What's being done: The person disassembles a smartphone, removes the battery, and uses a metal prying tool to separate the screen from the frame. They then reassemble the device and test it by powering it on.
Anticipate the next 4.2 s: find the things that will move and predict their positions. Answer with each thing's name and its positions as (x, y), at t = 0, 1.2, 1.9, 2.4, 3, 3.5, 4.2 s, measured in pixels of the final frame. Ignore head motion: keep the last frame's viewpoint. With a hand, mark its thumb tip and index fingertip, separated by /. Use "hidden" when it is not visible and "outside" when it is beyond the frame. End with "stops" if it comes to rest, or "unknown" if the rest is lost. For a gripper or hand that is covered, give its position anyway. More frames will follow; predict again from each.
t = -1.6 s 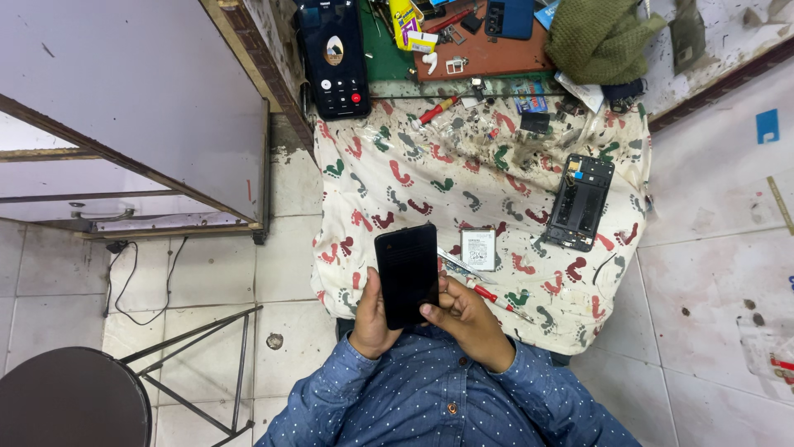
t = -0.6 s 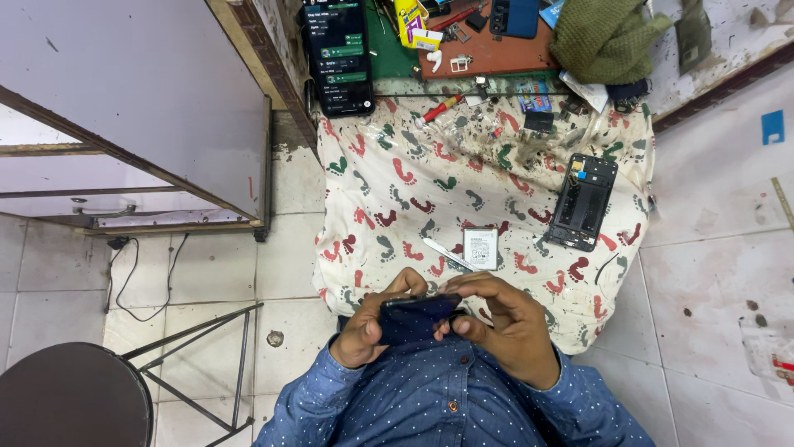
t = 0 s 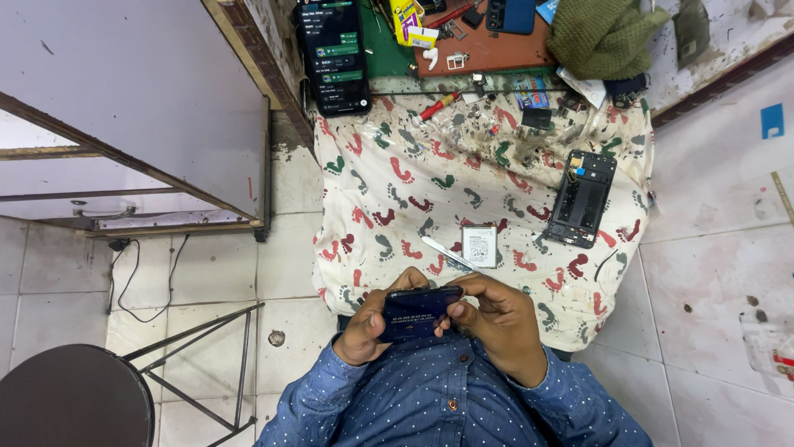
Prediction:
black Samsung smartphone with open back: (418, 313) (393, 264) (392, 264) (393, 261) (394, 264) stops
left hand: (373, 319)/(437, 307) (358, 249)/(406, 248) (360, 246)/(409, 251) (360, 246)/(409, 247) (362, 247)/(410, 249) (365, 249)/(410, 249) (369, 250)/(416, 252)
right hand: (456, 305)/(447, 296) (442, 256)/(436, 242) (531, 276)/(529, 265) (522, 277)/(523, 268) stops

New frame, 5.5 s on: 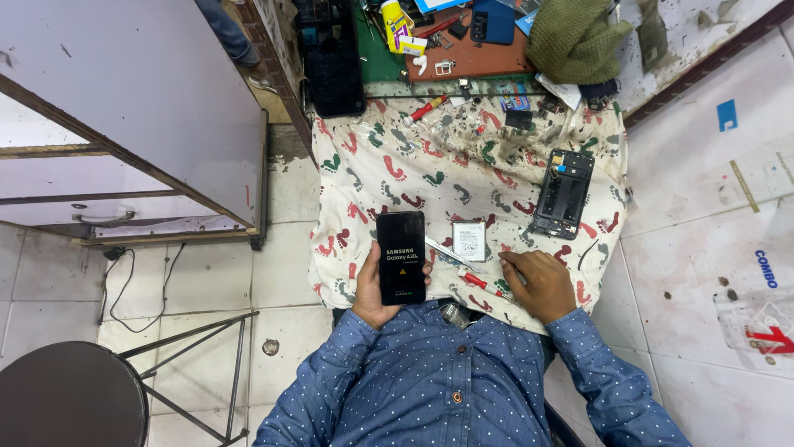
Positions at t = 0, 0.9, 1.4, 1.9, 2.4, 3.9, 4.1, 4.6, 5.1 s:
black Samsung smartphone with open back: (402, 257) (403, 257) (427, 275) (467, 311) (419, 288) (426, 302) (428, 303) (440, 307) (440, 308)
metal tweezers (prying tool): (448, 253) (448, 253) (448, 253) (448, 253) (448, 253) (439, 223) (441, 230) (427, 213) (428, 212)
left hand: (373, 240)/(415, 242) (374, 242)/(417, 243) (412, 274)/(444, 268) (454, 341)/(479, 296) (399, 265)/(387, 226) (396, 274)/(411, 251) (405, 276)/(416, 252) (426, 285)/(439, 258) (423, 284)/(440, 261)
right hand: (506, 263)/(506, 256) (506, 263)/(507, 256) (508, 264)/(504, 257) (484, 303)/(463, 273) (440, 316)/(444, 287) (451, 257)/(452, 240) (467, 244)/(476, 231) (472, 281)/(459, 244) (462, 269)/(460, 251)

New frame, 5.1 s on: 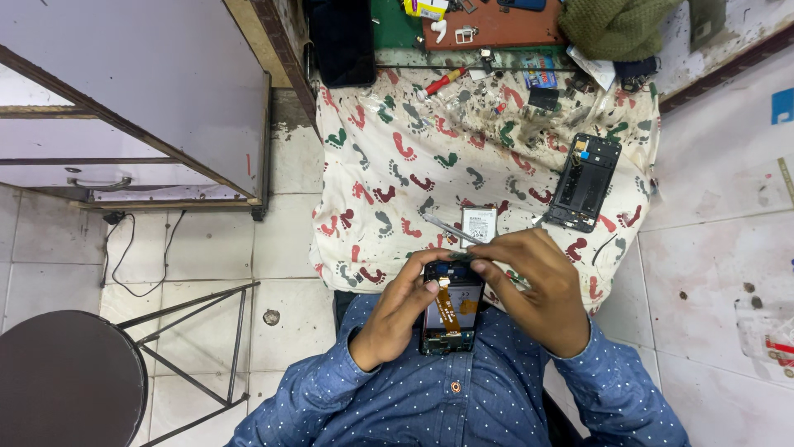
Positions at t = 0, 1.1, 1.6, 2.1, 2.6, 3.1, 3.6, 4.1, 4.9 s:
metal tweezers (prying tool): (464, 236) (458, 234) (500, 172) (476, 209) (480, 211) (482, 214) (479, 211) (483, 210) (475, 214)
left hand: (434, 281)/(453, 256) (438, 283)/(437, 246) (442, 280)/(441, 245) (446, 284)/(445, 252) stops
right hand: (477, 268)/(476, 248) (484, 242)/(480, 235) (512, 211)/(508, 203) (472, 249)/(486, 223) (471, 249)/(486, 224) (470, 249)/(486, 223) (469, 251)/(484, 225) (469, 250)/(483, 222) (467, 256)/(480, 230)

